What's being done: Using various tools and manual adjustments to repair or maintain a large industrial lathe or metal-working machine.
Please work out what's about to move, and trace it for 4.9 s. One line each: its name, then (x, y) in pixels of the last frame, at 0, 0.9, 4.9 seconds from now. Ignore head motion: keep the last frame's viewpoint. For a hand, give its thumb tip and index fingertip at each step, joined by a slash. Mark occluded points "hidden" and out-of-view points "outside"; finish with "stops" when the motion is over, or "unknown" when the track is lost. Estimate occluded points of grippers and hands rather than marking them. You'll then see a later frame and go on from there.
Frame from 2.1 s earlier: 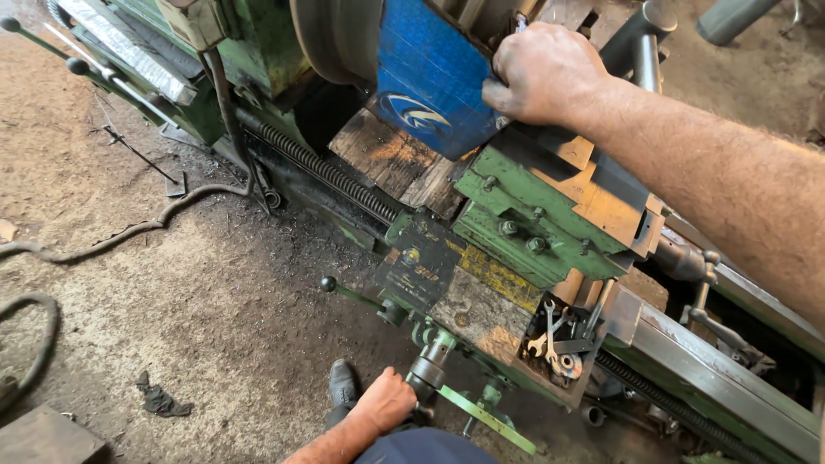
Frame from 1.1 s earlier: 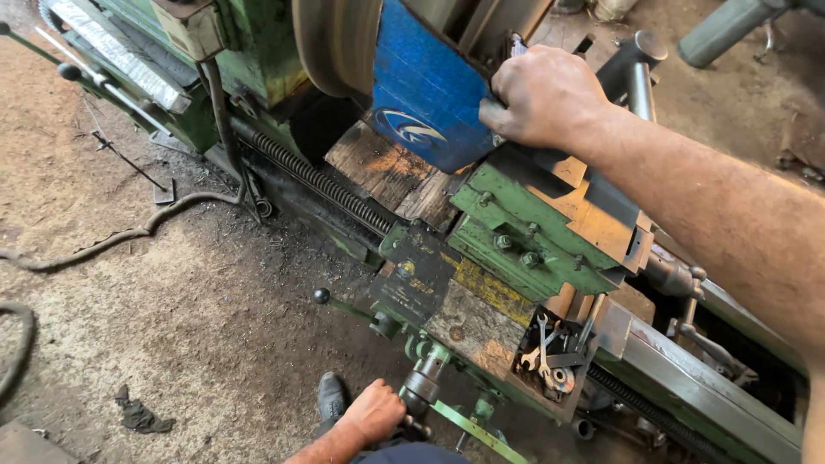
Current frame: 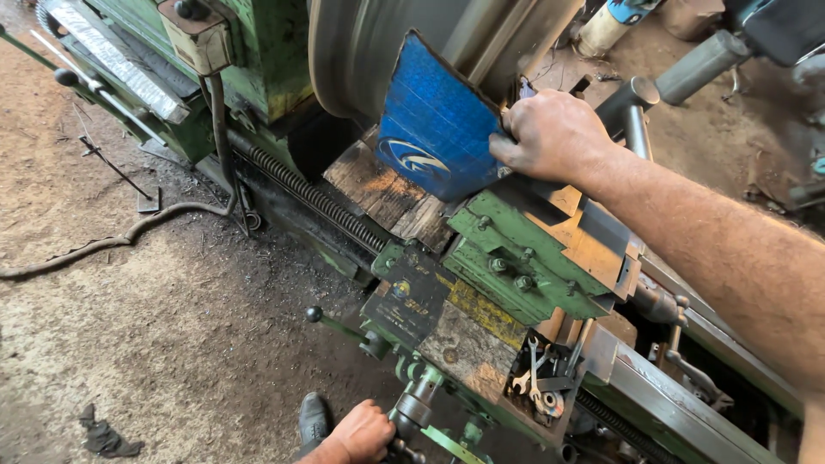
blue and brown cardboard sheet: (438, 126) (421, 139) (414, 159)
left hand: (379, 449)/(374, 442) (394, 437)/(374, 434) unknown
right hand: (497, 145)/(522, 143) (485, 156)/(518, 155) (481, 182)/(522, 181)

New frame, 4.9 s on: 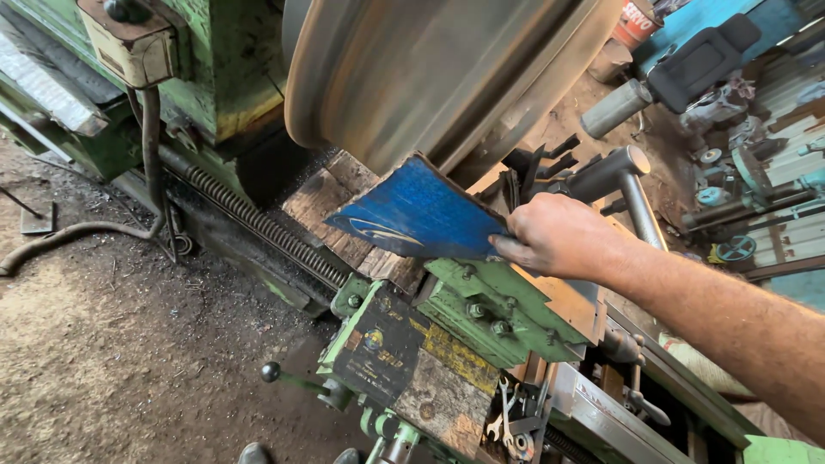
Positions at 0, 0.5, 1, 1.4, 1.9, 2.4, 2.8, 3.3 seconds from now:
blue and brown cardboard sheet: (419, 215) (420, 214) (427, 230) (417, 227) (409, 211) (416, 207) stops
right hand: (494, 247)/(534, 247) (493, 244)/(532, 243) (508, 252)/(545, 256) (504, 244)/(527, 229) (488, 223)/(511, 203) (493, 219)/(517, 203) stops

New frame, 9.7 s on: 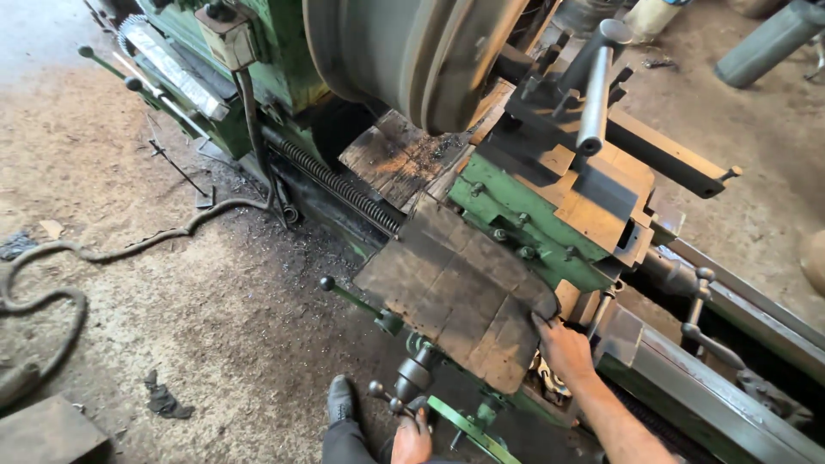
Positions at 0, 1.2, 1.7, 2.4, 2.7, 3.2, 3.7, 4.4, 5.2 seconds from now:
steel cross-slide crank handle: (394, 403) (419, 408) (419, 406) (421, 416) (422, 412) (419, 412) (419, 411) (412, 389) (428, 421)
left hand: (421, 409)/(410, 405) (424, 380)/(399, 362) (421, 377)/(400, 363) (421, 387)/(400, 369) (418, 384)/(400, 367) (418, 383)/(399, 369) (415, 384)/(397, 370) (421, 401)/(411, 372) (428, 399)/(408, 383)
right hand: (547, 342)/(533, 312) (411, 390)/(409, 394) (414, 387)/(411, 394) (416, 392)/(416, 406) (414, 390)/(417, 407) (413, 392)/(416, 408) (412, 394)/(414, 410) (348, 395)/(345, 382) (431, 275)/(471, 240)

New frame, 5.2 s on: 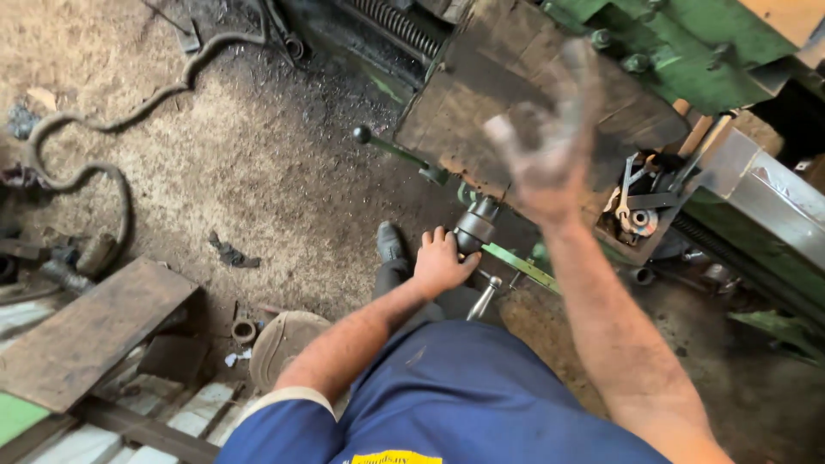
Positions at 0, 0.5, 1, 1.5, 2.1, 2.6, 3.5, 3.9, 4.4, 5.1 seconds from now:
steel cross-slide crank handle: (482, 280) (471, 282) (465, 294) (470, 294) (475, 290) (478, 293) (471, 286) stops
left hand: (479, 260)/(454, 245) (463, 259)/(439, 245) (458, 272)/(425, 252) (464, 276)/(441, 263) (467, 276)/(448, 269) (469, 277)/(454, 271) (466, 262)/(457, 257) (468, 264)/(462, 265) stops
right hand: (485, 128)/(548, 54) (476, 253)/(455, 262) (463, 273)/(448, 276) (463, 278)/(442, 280) (470, 277)/(449, 273) (473, 280)/(454, 278) (473, 270)/(464, 267) (469, 273)/(461, 270) (470, 273)/(465, 273) (467, 274)/(465, 276)

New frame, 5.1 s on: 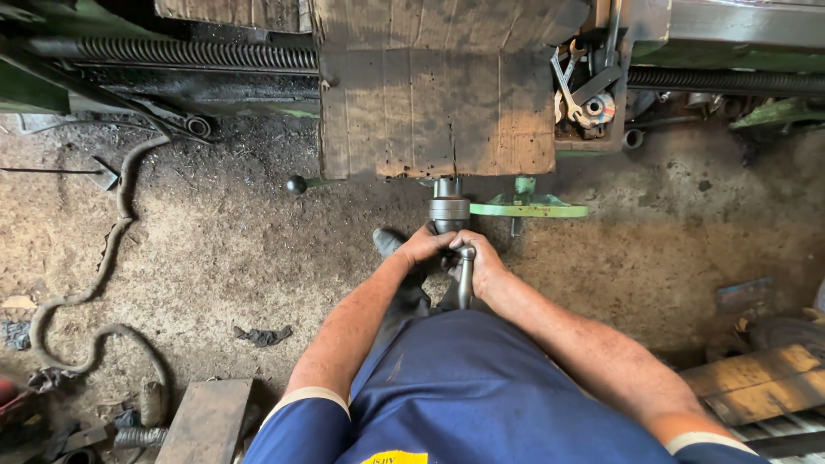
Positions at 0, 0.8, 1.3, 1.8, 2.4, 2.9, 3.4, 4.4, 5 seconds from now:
steel cross-slide crank handle: (463, 254) (453, 250) (455, 247) (454, 247) (452, 247) (448, 246) (446, 246) (440, 248) (433, 248)
left hand: (456, 234)/(456, 229) (446, 225)/(442, 235) (464, 249)/(446, 244) (465, 252)/(448, 243) (466, 253)/(453, 240) (462, 255)/(455, 241) (459, 257)/(453, 238) (450, 263)/(448, 241) (443, 265)/(449, 252)
right hand: (455, 242)/(454, 244) (458, 234)/(448, 235) (452, 243)/(433, 231) (456, 239)/(440, 225) (461, 238)/(444, 228) (459, 239)/(447, 227) (461, 239)/(448, 226) (456, 241)/(449, 232) (449, 245)/(446, 238)

